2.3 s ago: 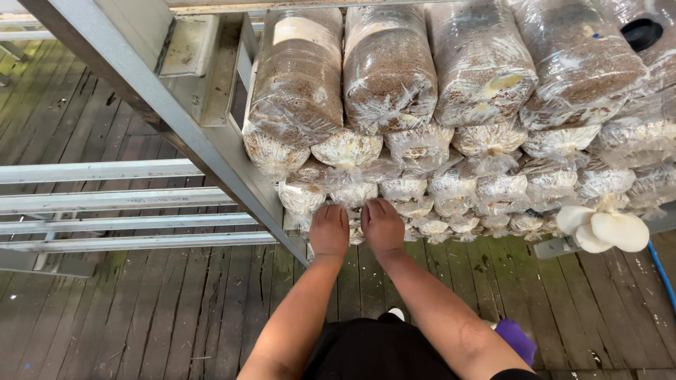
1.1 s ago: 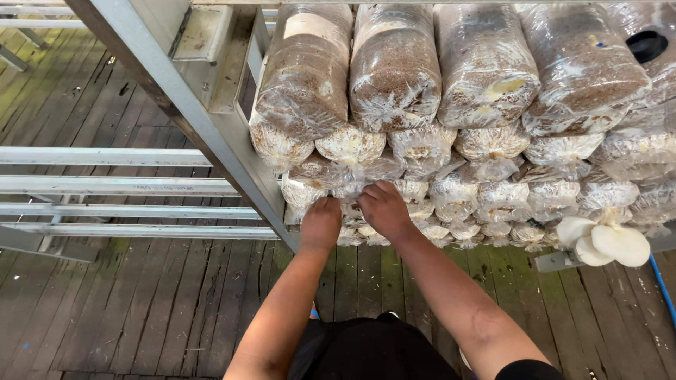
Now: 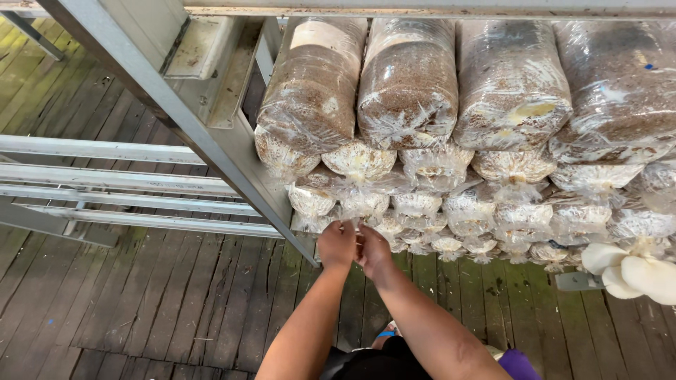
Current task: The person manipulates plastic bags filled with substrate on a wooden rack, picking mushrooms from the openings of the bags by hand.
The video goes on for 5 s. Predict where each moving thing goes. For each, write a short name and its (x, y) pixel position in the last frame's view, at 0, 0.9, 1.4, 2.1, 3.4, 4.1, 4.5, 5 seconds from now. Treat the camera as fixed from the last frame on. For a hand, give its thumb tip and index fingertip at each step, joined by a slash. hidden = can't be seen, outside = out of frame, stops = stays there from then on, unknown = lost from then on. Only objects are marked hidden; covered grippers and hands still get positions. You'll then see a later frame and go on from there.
left hand: (346, 223)/(344, 225) (303, 236)/(307, 234) (297, 224)/(299, 227) (309, 230)/(311, 232) (305, 223)/(302, 221) (291, 223)/(299, 216) stops
right hand: (360, 224)/(358, 231) (337, 256)/(337, 255) (304, 229)/(306, 227) (315, 227)/(327, 225) (322, 225)/(325, 223) (313, 222)/(313, 216) (309, 227)/(314, 216) (308, 223)/(309, 219)

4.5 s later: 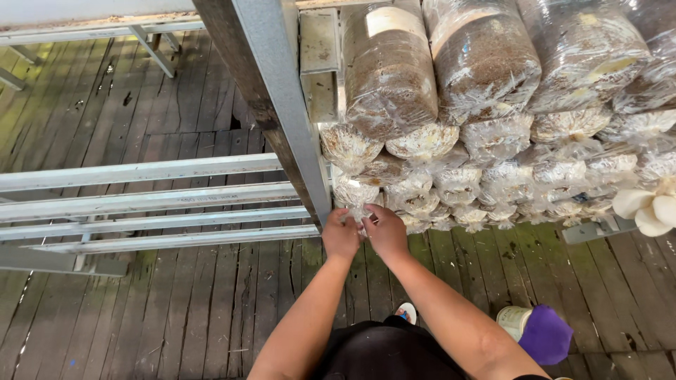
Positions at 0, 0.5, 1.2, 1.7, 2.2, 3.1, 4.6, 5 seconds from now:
left hand: (349, 218)/(350, 212) (347, 219)/(345, 211) (344, 214)/(343, 211) (344, 206)/(347, 214) (344, 202)/(349, 211) (343, 203)/(350, 212) (355, 214)/(356, 215) (355, 202)/(351, 209)
right hand: (364, 220)/(365, 208) (362, 216)/(361, 212) (354, 215)/(351, 217) (354, 209)/(360, 210) (360, 226)/(371, 215) (371, 215)/(366, 208) (368, 215)/(369, 208) (368, 203)/(372, 201)

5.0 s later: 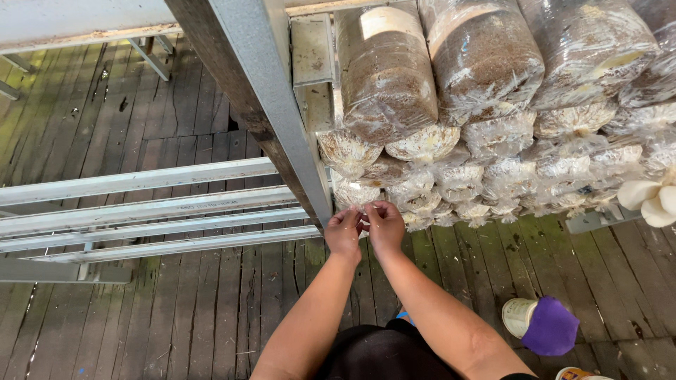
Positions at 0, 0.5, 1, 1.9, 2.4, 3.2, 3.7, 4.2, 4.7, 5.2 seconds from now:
left hand: (356, 205)/(353, 212) (356, 208)/(356, 207) (355, 214)/(354, 210) (351, 216)/(350, 207) (351, 223)/(343, 216) (348, 226)/(353, 232) (354, 223)/(357, 222) (356, 220)/(354, 223) stops
right hand: (369, 205)/(374, 202) (367, 214)/(370, 207) (366, 209)/(368, 206) (365, 210)/(368, 209) (364, 220)/(372, 217) (367, 224)/(368, 226) (366, 222)/(362, 219) stops

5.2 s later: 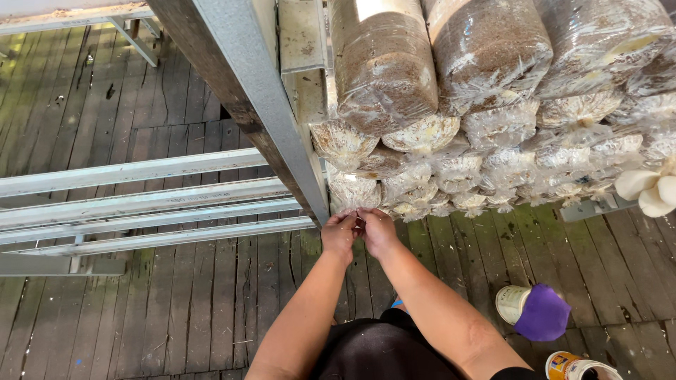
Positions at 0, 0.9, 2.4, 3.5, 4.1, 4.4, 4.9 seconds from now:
plastic mushroom substrate bag: (354, 192) (354, 191) (353, 191) (351, 183) (352, 183) (352, 179) (351, 177)
left hand: (357, 212)/(354, 215) (360, 209)/(360, 211) (360, 213)/(364, 219) (356, 211)/(361, 194) (354, 208)/(355, 199) stops
right hand: (363, 210)/(362, 208) (369, 210)/(367, 206) (369, 205)/(369, 199) (371, 203)/(368, 202) (367, 205)/(365, 199) (369, 203)/(367, 198) (362, 200)/(362, 194)

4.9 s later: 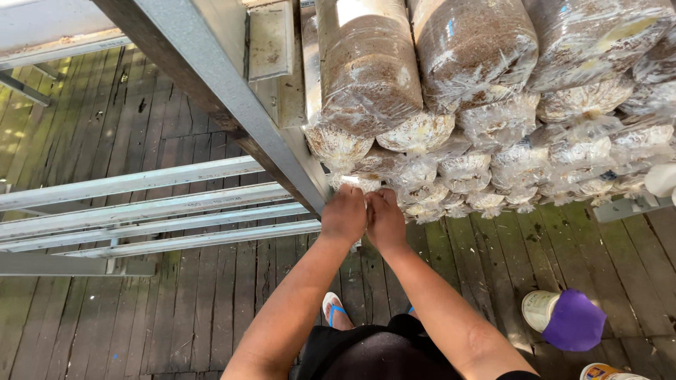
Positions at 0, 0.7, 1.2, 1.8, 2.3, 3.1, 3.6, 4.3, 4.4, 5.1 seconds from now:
plastic mushroom substrate bag: (355, 182) (356, 185) (346, 186) (348, 181) (343, 178) (343, 181) (341, 182) (350, 190) (352, 190) (359, 193)
left hand: (358, 205)/(356, 201) (351, 202)/(353, 203) (349, 215)/(342, 215) (346, 211)/(343, 202) (345, 208)/(344, 207) (347, 215)/(350, 213) (342, 217)/(344, 208) (343, 210)/(349, 206) (344, 210)/(350, 206) (351, 216)/(346, 211)
right hand: (366, 204)/(365, 198) (370, 203)/(369, 200) (353, 204)/(357, 203) (355, 209)/(346, 201) (351, 200)/(359, 206) (346, 209)/(344, 210) (347, 208)/(349, 213) (358, 217)/(364, 212) (366, 231)/(373, 228) (356, 222)/(353, 221)

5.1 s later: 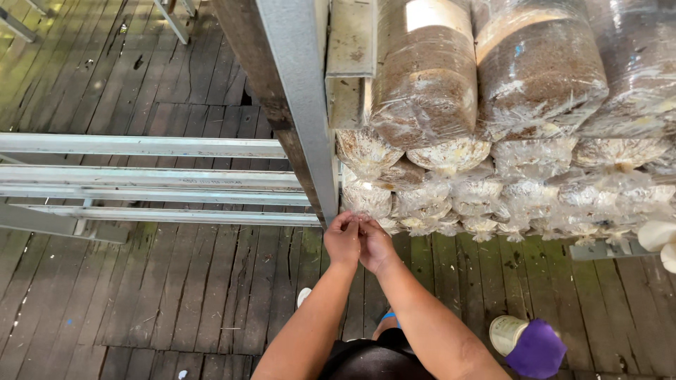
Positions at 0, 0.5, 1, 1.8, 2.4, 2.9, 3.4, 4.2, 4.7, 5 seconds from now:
left hand: (354, 219)/(350, 213) (356, 219)/(351, 215) (356, 219)/(355, 217) (356, 217)/(355, 216) (361, 212)/(353, 209) (366, 213)/(367, 213) (369, 213)/(367, 218) (371, 215)/(370, 219) (377, 212)/(379, 218) (374, 225)/(377, 216)
right hand: (359, 226)/(356, 224) (367, 223)/(363, 221) (369, 220)/(365, 217) (370, 214)/(367, 211) (367, 217)/(365, 212) (361, 210)/(359, 205) (377, 215)/(375, 210) (368, 210)/(368, 204) (380, 216)/(382, 210) (380, 215)/(378, 210)

